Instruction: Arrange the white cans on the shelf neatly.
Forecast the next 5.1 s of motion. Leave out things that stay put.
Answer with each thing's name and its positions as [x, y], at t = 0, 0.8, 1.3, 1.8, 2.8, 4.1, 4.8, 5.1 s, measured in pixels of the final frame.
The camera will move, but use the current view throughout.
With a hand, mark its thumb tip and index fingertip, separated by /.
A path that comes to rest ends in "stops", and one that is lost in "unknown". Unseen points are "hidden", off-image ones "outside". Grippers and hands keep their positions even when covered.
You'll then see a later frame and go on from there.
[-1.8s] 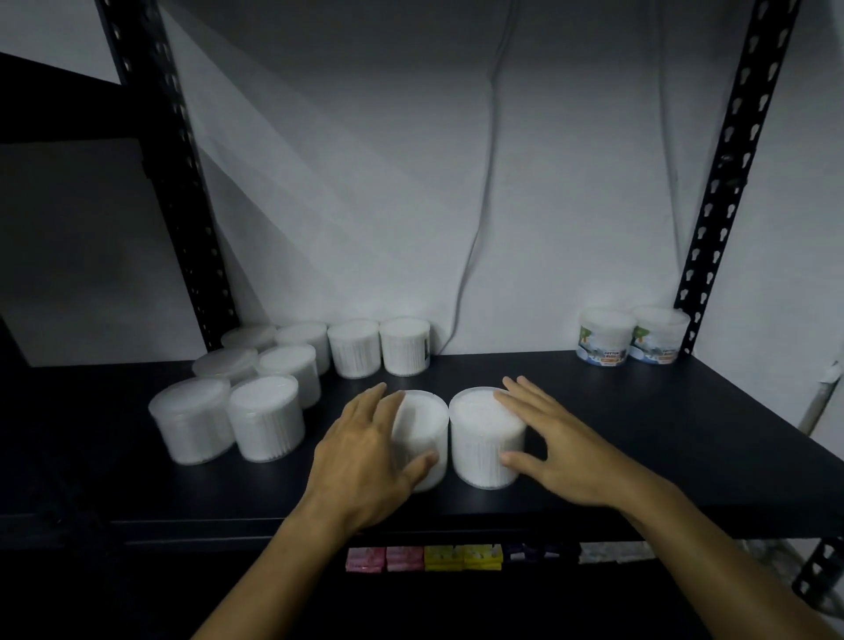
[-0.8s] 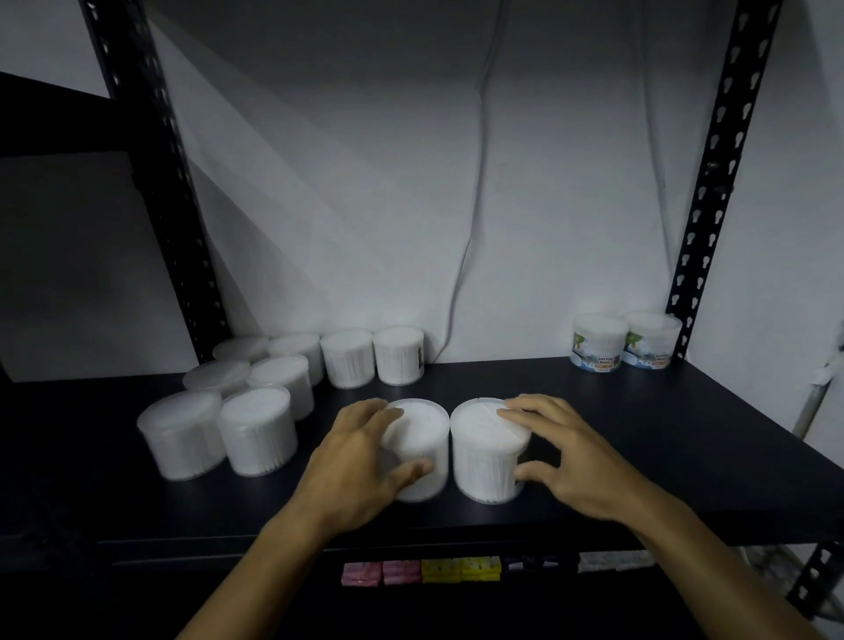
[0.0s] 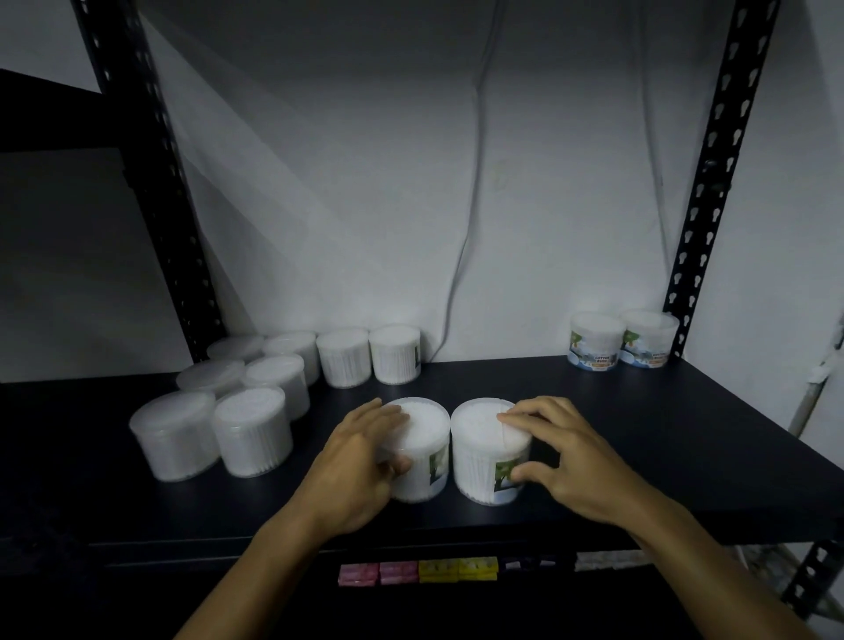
white cotton bud can: [415, 449] [419, 444] [422, 444] [426, 439] [426, 449] [426, 447] [461, 421] [488, 391]
white cotton bud can: [489, 450] [490, 451] [496, 454] [495, 453] [497, 445] [494, 445] [526, 421] [545, 390]
left hand: [411, 454]/[408, 403] [411, 454]/[410, 408] [392, 453]/[418, 407] [441, 445]/[423, 403] [405, 456]/[428, 415] [420, 468]/[421, 398] [453, 437]/[460, 390] [485, 402]/[489, 361]
right hand: [511, 469]/[498, 413] [515, 468]/[503, 421] [507, 479]/[500, 422] [526, 472]/[502, 421] [526, 462]/[504, 413] [504, 473]/[494, 412] [534, 436]/[521, 396] [553, 403]/[541, 366]

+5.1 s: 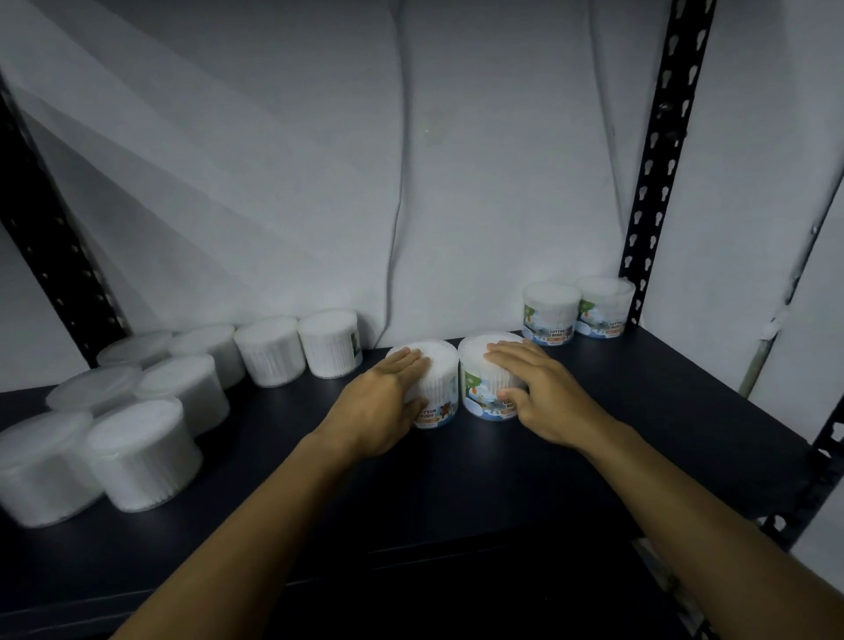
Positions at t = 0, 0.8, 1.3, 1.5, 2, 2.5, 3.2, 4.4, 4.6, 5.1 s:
white cotton bud can: [427, 383] [448, 332] [449, 327] [449, 327] [451, 326] [450, 326] [441, 329] stops
white cotton bud can: [491, 376] [494, 324] stops
white cotton bud can: [272, 351] [272, 351] [272, 351] [272, 351] [272, 351] [272, 351] [273, 348] [309, 423] [322, 448] [331, 446]
white cotton bud can: [331, 343] [331, 343] [331, 343] [331, 343] [331, 343] [331, 343] [331, 343] [374, 415] [398, 439] [404, 447]
left hand: [425, 395]/[429, 347] [447, 336]/[447, 301] [449, 334]/[449, 303] [450, 333]/[449, 303] [451, 334]/[448, 301] [452, 336]/[446, 303] [297, 351]/[285, 308] [288, 447]/[299, 412] [290, 478]/[308, 442] [339, 463]/[313, 419]
right hand: [502, 389]/[488, 348] [507, 332]/[494, 299] [510, 325]/[495, 292] [508, 329]/[493, 294] [504, 326]/[494, 292] [504, 329]/[493, 293] [374, 333]/[357, 303] [380, 424]/[354, 377] [417, 498]/[389, 437] [458, 445]/[396, 388]

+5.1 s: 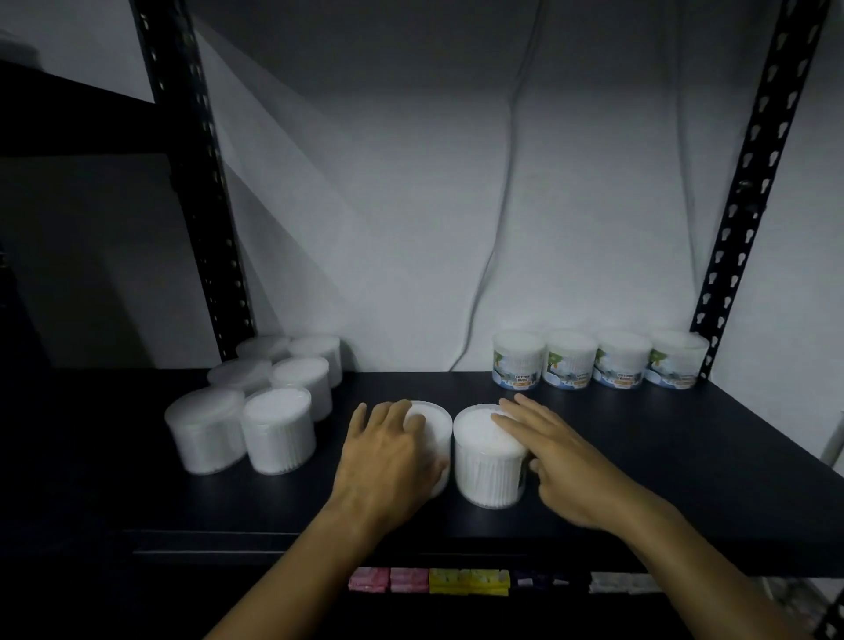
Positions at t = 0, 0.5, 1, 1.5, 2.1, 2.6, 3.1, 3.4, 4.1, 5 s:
white cotton bud can: [489, 455] [496, 462] [503, 458] stops
left hand: [444, 456]/[422, 418] [425, 452]/[430, 436] [399, 460]/[436, 417] [467, 447]/[448, 433] [432, 464]/[435, 419] [452, 457]/[399, 386] [455, 451]/[397, 379] [443, 459]/[404, 383] stops
right hand: [541, 458]/[493, 402] [535, 464]/[511, 428] [520, 474]/[515, 438] [536, 469]/[508, 427] [519, 484]/[507, 426] [505, 469]/[517, 398] [500, 467]/[513, 391] stops

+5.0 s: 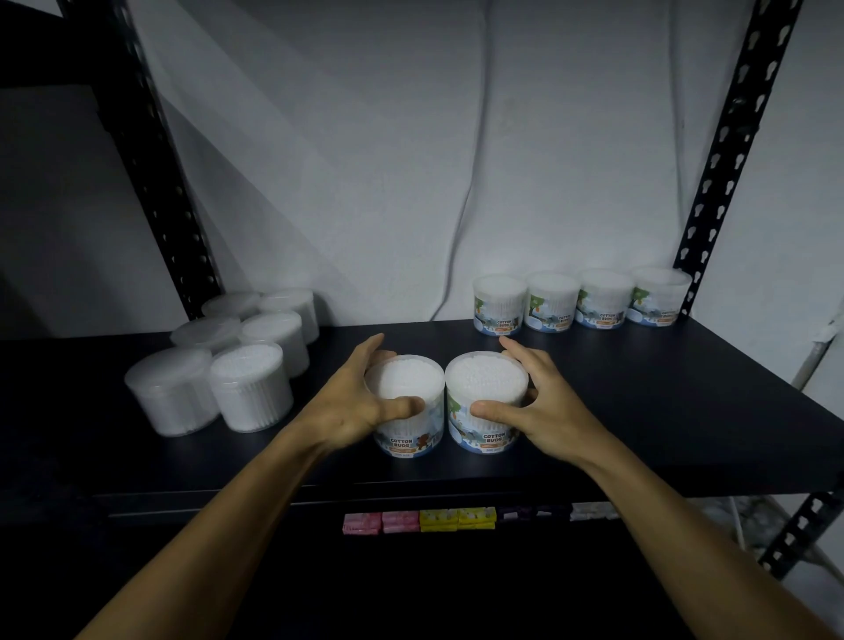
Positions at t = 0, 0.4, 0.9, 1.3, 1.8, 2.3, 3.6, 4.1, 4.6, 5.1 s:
white cotton bud can: [407, 405] [407, 406] [405, 406] [406, 406] [405, 405] [408, 405] [602, 340] [629, 327] stops
white cotton bud can: [485, 401] [485, 402] [485, 402] [483, 401] [482, 400] [481, 400] [668, 335] [689, 322] stops
left hand: [422, 403]/[383, 333] [422, 403]/[382, 334] [422, 404]/[383, 334] [423, 402]/[379, 336] [398, 382]/[373, 332] [382, 410]/[402, 373] [602, 332]/[606, 305] [632, 317]/[634, 295] [639, 320]/[637, 298] [638, 321]/[638, 301]
right hand: [474, 408]/[497, 337] [475, 408]/[495, 338] [476, 410]/[498, 337] [472, 410]/[497, 336] [514, 373]/[508, 337] [491, 414]/[478, 375] [688, 344]/[668, 318] [713, 330]/[693, 302] [720, 329]/[699, 299] [724, 332]/[702, 299]

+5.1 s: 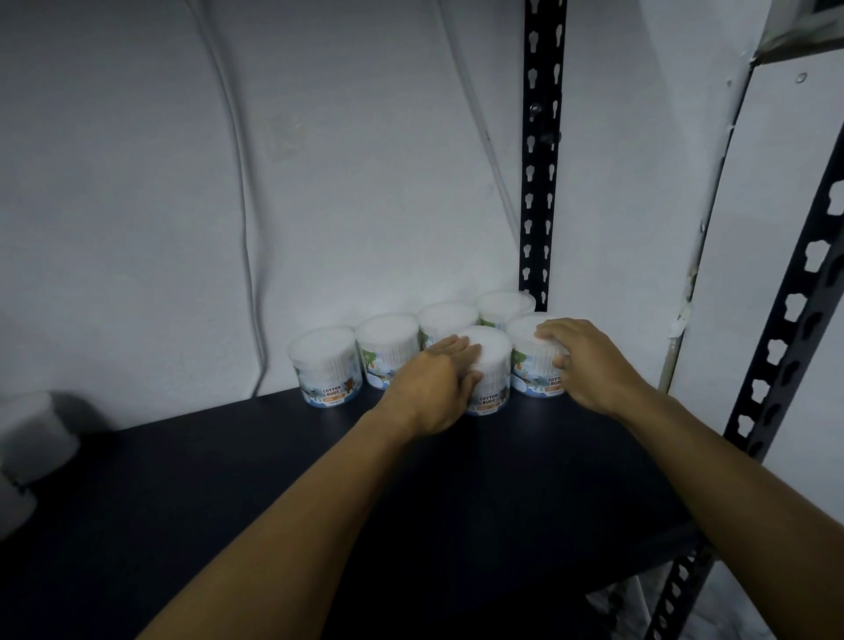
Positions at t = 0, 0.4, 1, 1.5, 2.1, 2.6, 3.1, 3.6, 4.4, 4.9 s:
white cotton bud can: outside outside outside outside outside outside outside outside [112, 606] [111, 599]
white cotton bud can: outside outside outside outside outside outside outside [148, 543] [302, 522] [294, 522]
left hand: [474, 369]/[476, 342] [478, 366]/[477, 336] [479, 377]/[475, 335] [478, 394]/[469, 326] [158, 476]/[142, 398] outside outside outside [96, 639]/[94, 572] outside/[93, 544]
right hand: [568, 364]/[541, 329] [564, 362]/[539, 327] [560, 360]/[539, 327] [559, 361]/[538, 320] [291, 430]/[271, 375] outside outside outside [238, 604]/[208, 530] [186, 639]/[209, 527]

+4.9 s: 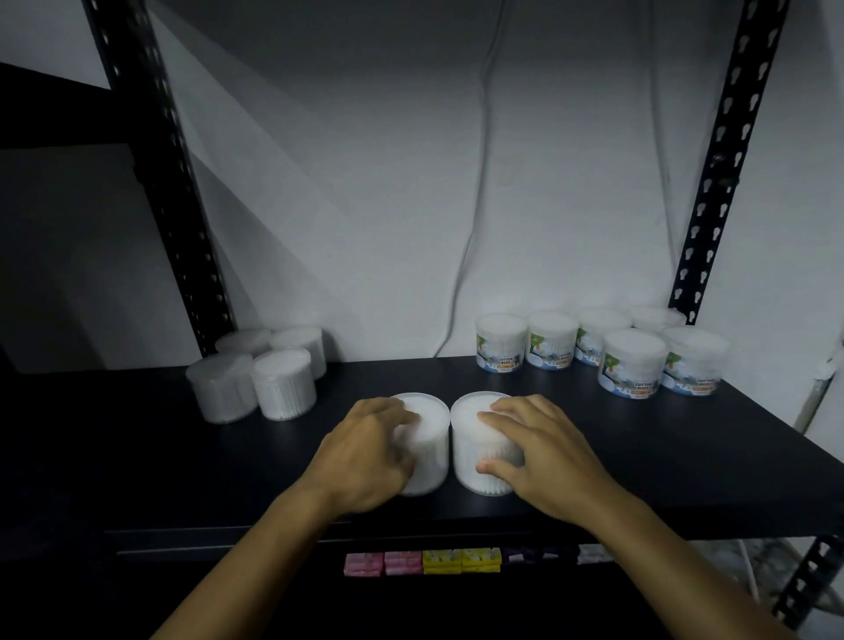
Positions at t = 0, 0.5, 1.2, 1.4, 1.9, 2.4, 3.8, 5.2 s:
left hand: [419, 452]/[418, 406] [453, 430]/[393, 362] [446, 449]/[383, 376] [434, 454]/[383, 375] [434, 437]/[379, 372] [438, 430]/[382, 363] [424, 437]/[393, 367] [405, 462]/[405, 403]
right hand: [480, 465]/[480, 412] [504, 454]/[478, 376] [494, 441]/[490, 376] [481, 439]/[494, 375] [483, 439]/[484, 380] [480, 440]/[473, 378] [476, 432]/[493, 373] [485, 457]/[480, 403]

